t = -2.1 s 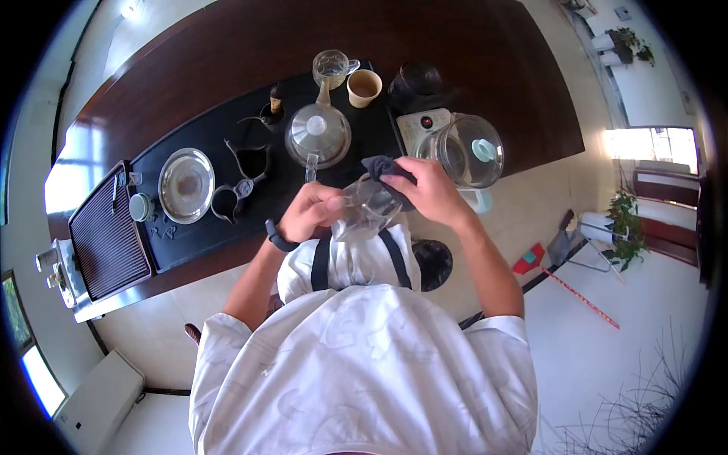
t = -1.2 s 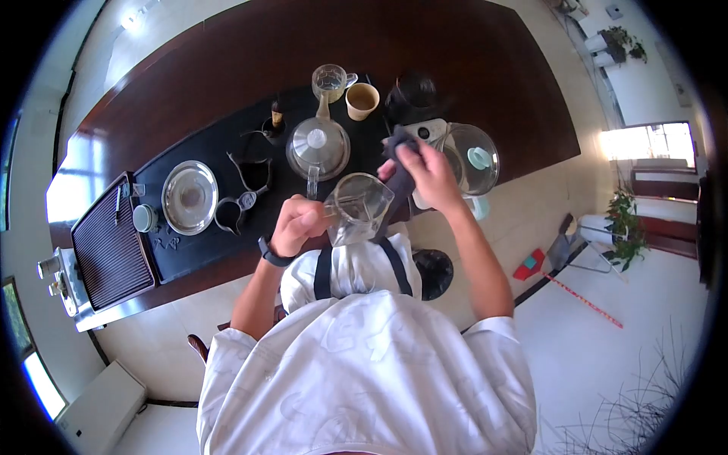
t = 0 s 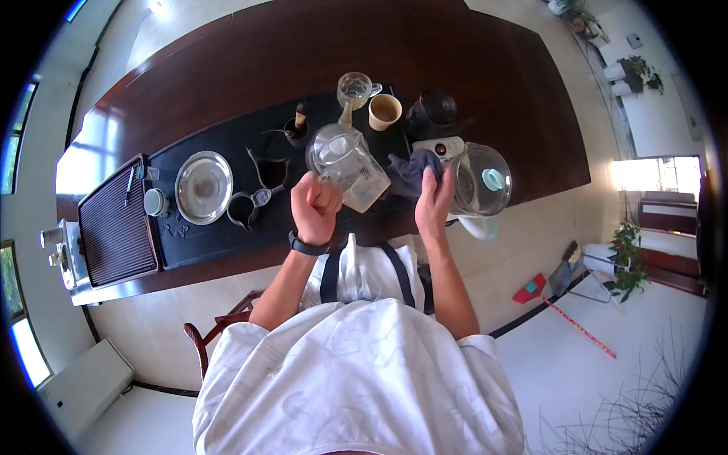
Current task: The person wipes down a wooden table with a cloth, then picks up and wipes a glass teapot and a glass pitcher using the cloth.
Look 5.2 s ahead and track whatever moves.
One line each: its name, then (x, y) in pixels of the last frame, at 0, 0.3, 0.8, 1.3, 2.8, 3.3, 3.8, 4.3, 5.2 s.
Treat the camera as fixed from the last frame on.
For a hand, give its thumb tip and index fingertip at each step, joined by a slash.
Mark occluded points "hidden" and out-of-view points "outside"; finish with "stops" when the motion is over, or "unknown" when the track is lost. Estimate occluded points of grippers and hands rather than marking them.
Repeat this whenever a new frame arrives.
clear glass pitcher with handle: (349, 169) (363, 163) (367, 165) (366, 157) (358, 184) (355, 195) (352, 178) (365, 175) (350, 156)
dark gray cloth: (412, 172) (394, 163) (398, 152) (380, 188) (389, 188) (378, 179) (391, 189) (401, 178) (351, 208)
left hand: (307, 176)/(311, 202) (346, 170)/(339, 197) (355, 170)/(349, 195) (339, 157)/(332, 179) (350, 178)/(349, 145) (351, 178)/(347, 148) (343, 167)/(344, 140) (347, 166)/(343, 140) (339, 149)/(327, 125)
right hand: (425, 169)/(429, 164) (389, 167)/(402, 164) (387, 156)/(402, 156) (362, 203)/(376, 198) (388, 192)/(393, 175) (380, 196)/(385, 175) (395, 169)/(400, 157) (394, 176)/(401, 162) (358, 225)/(360, 208)

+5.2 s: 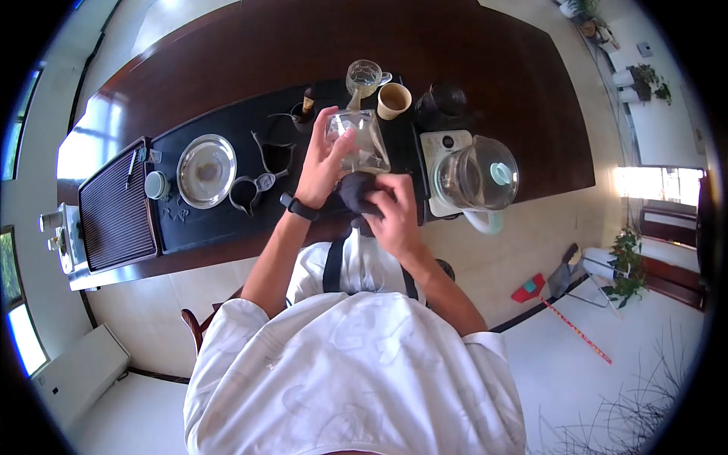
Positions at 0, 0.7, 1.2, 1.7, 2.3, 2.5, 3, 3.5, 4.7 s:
clear glass pitcher with handle: (359, 141) (353, 152) (353, 158) (359, 162) (354, 169) (349, 166) (353, 192) (341, 171) (345, 173)
dark gray cloth: (358, 193) (391, 156) (369, 169) (397, 147) (380, 158) (370, 187) (373, 169) (374, 182) (382, 173)
left hand: (349, 133)/(337, 109) (342, 135)/(338, 105) (349, 149)/(345, 119) (349, 148)/(347, 131) (328, 150)/(351, 131) (323, 153)/(349, 129) (339, 160)/(360, 137) (313, 153)/(341, 134) (353, 182)/(330, 132)
right hand: (364, 212)/(368, 194) (384, 165)/(396, 150) (372, 193)/(382, 170) (394, 154)/(397, 146) (382, 179)/(388, 165) (376, 203)/(381, 188) (379, 192)/(385, 172) (369, 172)/(383, 162) (379, 185)/(392, 183)

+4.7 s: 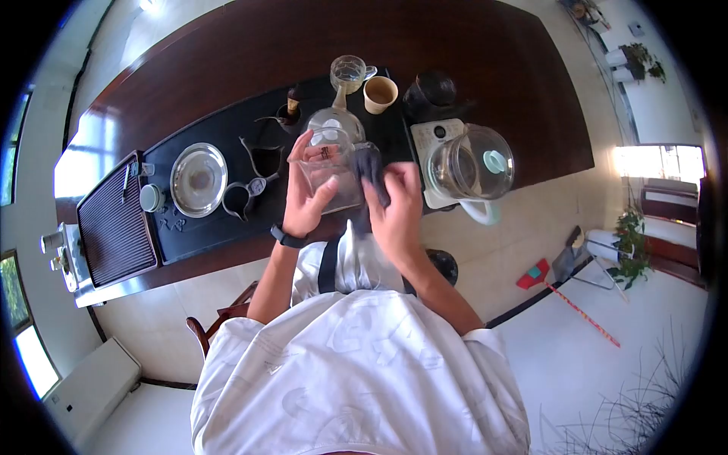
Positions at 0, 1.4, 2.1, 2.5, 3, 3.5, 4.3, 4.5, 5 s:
clear glass pitcher with handle: (330, 173) (312, 126) (307, 147) (311, 154) (307, 141) (305, 140) (330, 167) (325, 175) (319, 193)
dark gray cloth: (367, 171) (368, 178) (364, 164) (376, 163) (351, 146) (391, 138) (420, 157) (408, 150) (386, 177)
left hand: (338, 182)/(313, 133) (273, 138)/(303, 106) (287, 159)/(283, 116) (291, 160)/(294, 122) (275, 144)/(318, 123) (260, 140)/(309, 119) (352, 204)/(301, 124) (342, 207)/(305, 140) (338, 213)/(299, 162)
right hand: (365, 183)/(378, 180) (360, 167)/(364, 145) (366, 177)/(372, 161) (366, 173)/(379, 161) (341, 164)/(357, 149) (384, 144)/(396, 137) (442, 149)/(445, 132) (428, 149)/(432, 142) (400, 176)/(400, 148)

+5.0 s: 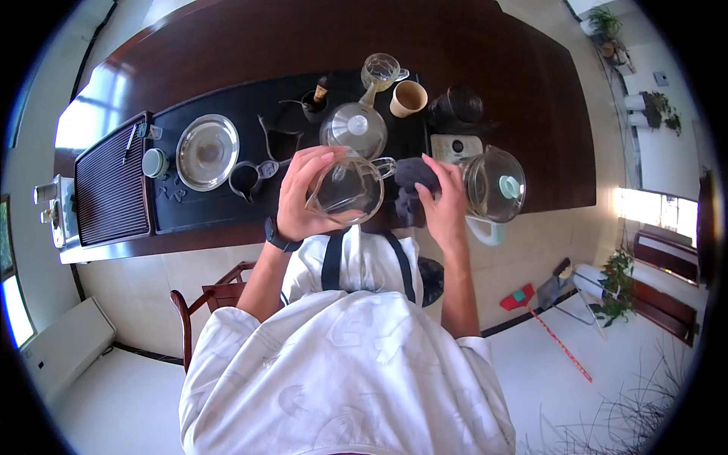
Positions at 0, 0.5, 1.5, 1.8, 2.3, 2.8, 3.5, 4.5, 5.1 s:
clear glass pitcher with handle: (346, 190) (338, 192) (347, 205) (361, 197) (371, 194) (373, 228) (383, 231) (372, 199) (384, 209)
dark gray cloth: (413, 185) (392, 190) (399, 222) (403, 206) (396, 201) (369, 236) (377, 237) (385, 226) (385, 228)
left hand: (360, 213)/(333, 155) (349, 219)/(326, 163) (356, 220)/(341, 187) (362, 219)/(378, 175) (368, 218)/(386, 159) (360, 226)/(385, 208) (344, 210)/(390, 204) (336, 150)/(369, 156) (362, 183)/(382, 174)
right hand: (422, 185)/(428, 158) (394, 223)/(396, 224) (434, 203)/(399, 196) (403, 249)/(399, 217) (379, 231)/(389, 218) (363, 261)/(361, 233) (373, 278)/(366, 232) (393, 230)/(383, 209) (412, 221)/(389, 199)

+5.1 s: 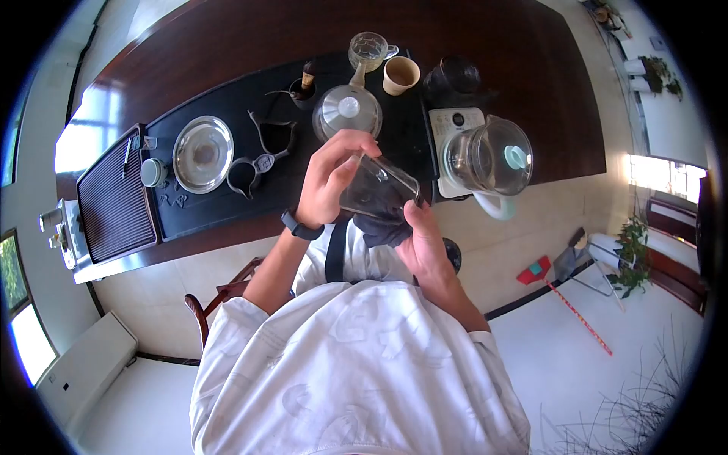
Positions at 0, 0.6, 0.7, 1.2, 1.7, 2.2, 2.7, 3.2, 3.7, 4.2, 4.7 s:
clear glass pitcher with handle: (379, 191) (380, 193) (380, 193) (380, 186) (377, 192) (383, 203) (375, 196) (384, 213) (388, 226) (373, 201) (396, 214)
dark gray cloth: (381, 212) (380, 207) (380, 208) (388, 199) (372, 206) (372, 215) (375, 218) (370, 229) (374, 240) (374, 234) (381, 241)
left hand: (352, 166)/(374, 154) (342, 166)/(374, 156) (344, 168)/(375, 158) (343, 158)/(366, 150) (328, 157)/(381, 144) (346, 167)/(391, 166) (334, 166)/(370, 161) (354, 188)/(389, 185) (362, 203)/(393, 205) (340, 175)/(362, 168) (368, 199)/(395, 182)
right hand: (412, 202)/(387, 180) (403, 202)/(386, 178) (400, 202)/(386, 183) (380, 207)/(386, 188) (377, 225)/(370, 187) (377, 261)/(359, 200) (391, 225)/(371, 189) (392, 254)/(363, 209) (400, 264)/(366, 213) (403, 248)/(368, 203) (432, 255)/(374, 204)

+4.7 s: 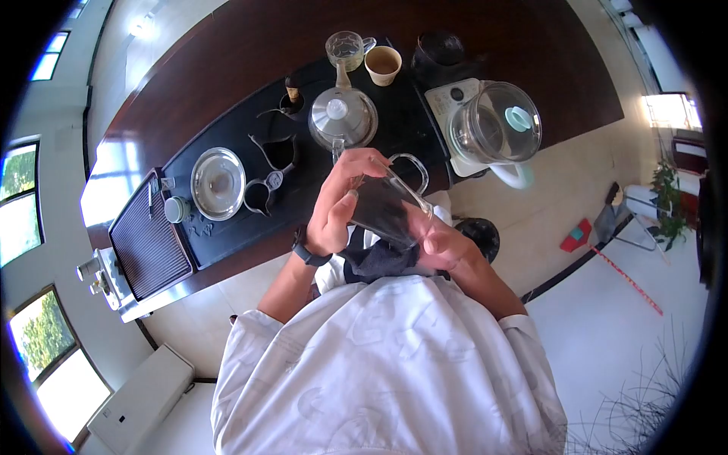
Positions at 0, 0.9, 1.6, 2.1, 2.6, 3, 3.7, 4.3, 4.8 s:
clear glass pitcher with handle: (384, 207) (384, 201) (382, 199) (390, 197) (389, 192) (385, 192) (376, 191) (369, 183) (382, 188)
dark gray cloth: (377, 237) (384, 228) (376, 226) (383, 215) (386, 215) (395, 227) (405, 203) (400, 198) (381, 200)
left hand: (351, 197)/(379, 174) (357, 171)/(386, 168) (358, 161)/(391, 148) (361, 151)/(396, 145) (364, 155)/(389, 146) (374, 225)/(384, 157) (346, 179)/(357, 147) (323, 168)/(338, 128) (349, 173)/(368, 134)
right hand: (426, 242)/(367, 200) (423, 206)/(379, 187) (404, 223)/(369, 196) (413, 225)/(376, 190) (435, 197)/(387, 183) (425, 187)/(389, 182) (408, 224)/(393, 204) (448, 204)/(393, 173) (426, 237)/(369, 181)

